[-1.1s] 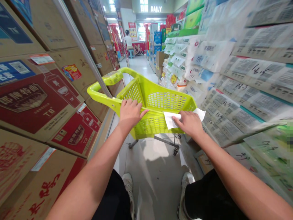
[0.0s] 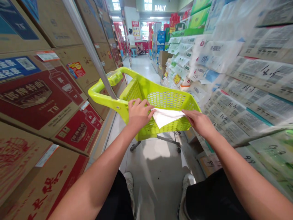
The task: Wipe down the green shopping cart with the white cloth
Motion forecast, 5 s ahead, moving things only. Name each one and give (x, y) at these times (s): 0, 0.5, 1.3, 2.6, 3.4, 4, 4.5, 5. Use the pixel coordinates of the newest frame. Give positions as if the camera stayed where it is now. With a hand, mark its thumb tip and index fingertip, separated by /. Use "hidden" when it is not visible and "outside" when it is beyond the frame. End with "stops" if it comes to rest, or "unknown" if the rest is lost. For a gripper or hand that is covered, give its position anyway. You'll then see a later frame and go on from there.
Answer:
white cloth: (169, 117) (173, 118) (182, 119) (175, 119) (170, 119) (177, 121) (172, 120) (174, 119)
left hand: (154, 110)/(154, 109) (155, 111)/(154, 108) (151, 108)/(146, 109) (155, 109)/(150, 105) (150, 108)/(147, 104) (149, 108)/(146, 105) (153, 110)/(149, 98) (147, 106)/(144, 109)
right hand: (187, 117)/(181, 113) (171, 119)/(171, 110) (175, 115)/(179, 117) (153, 117)/(159, 110) (159, 114)/(164, 114) (167, 114)/(173, 117) (153, 111)/(157, 113) (167, 114)/(170, 115)

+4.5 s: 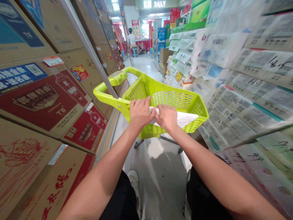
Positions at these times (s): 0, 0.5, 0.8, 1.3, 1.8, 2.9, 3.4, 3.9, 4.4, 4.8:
green shopping cart: (155, 105) (149, 104) (151, 104) (148, 104) (147, 103) (145, 104) stops
white cloth: (174, 117) (176, 117) (178, 115) (171, 114) (173, 112) (168, 113) (178, 112) (167, 111) (174, 111) (163, 112)
left hand: (154, 108)/(150, 96) (148, 105)/(145, 108) (154, 105)/(150, 103) (147, 104)/(145, 104) (153, 105)/(151, 101) (151, 106)/(149, 102) (149, 107)/(147, 105) (150, 108)/(148, 106) (151, 111)/(149, 102) (147, 111)/(147, 100)
right hand: (155, 110)/(159, 112) (169, 112)/(172, 113) (169, 105)/(170, 111) (165, 107)/(167, 111) (161, 106)/(162, 109) (153, 107)/(150, 105) (178, 105)/(180, 107) (150, 113)/(150, 103) (168, 109)/(171, 106) (149, 114)/(150, 104)

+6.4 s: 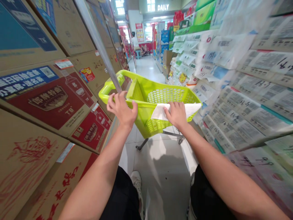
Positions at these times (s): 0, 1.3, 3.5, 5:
white cloth: (175, 112) (157, 109) (216, 111) (198, 104)
left hand: (134, 103)/(127, 93) (139, 105)/(136, 96) (153, 109)/(150, 102) (151, 101)/(139, 100)
right hand: (164, 108)/(168, 104) (148, 109)/(147, 100) (216, 90)/(212, 88) (187, 101)/(187, 106)

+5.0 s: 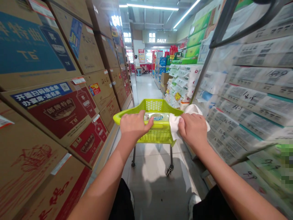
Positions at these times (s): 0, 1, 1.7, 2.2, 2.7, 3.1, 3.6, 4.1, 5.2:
green shopping cart: (154, 121) (157, 120) (165, 118) (165, 118) (169, 119) (175, 121) (167, 122) (165, 124) (171, 124)
white cloth: (189, 121) (185, 119) (179, 119) (186, 119) (199, 118) (202, 118) (199, 118) (205, 115) (192, 122)
left hand: (152, 117)/(142, 115) (145, 121)/(140, 113) (151, 123)/(149, 131) (152, 122)/(152, 128) (156, 128)/(158, 125) (185, 150)/(178, 128) (157, 129)/(150, 127) (152, 126)/(147, 121) (167, 136)/(165, 124)
right hand: (180, 119)/(181, 122) (168, 114)/(172, 118) (154, 120)/(158, 126) (167, 117)/(169, 117) (186, 113)/(183, 112) (183, 118)/(179, 120) (186, 126)/(186, 132) (203, 118)/(199, 121) (180, 127)/(184, 121)

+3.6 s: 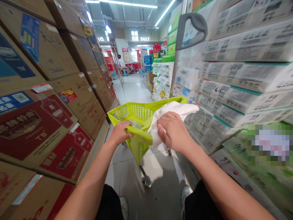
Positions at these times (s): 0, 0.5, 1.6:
green shopping cart: (144, 124) (144, 126) (150, 124)
white cloth: (170, 117) (178, 113) (169, 121)
left hand: (137, 132)/(131, 130) (132, 129)/(128, 125) (149, 137)/(146, 125)
right hand: (158, 127)/(160, 132) (175, 116)/(175, 119) (157, 127)/(163, 120)

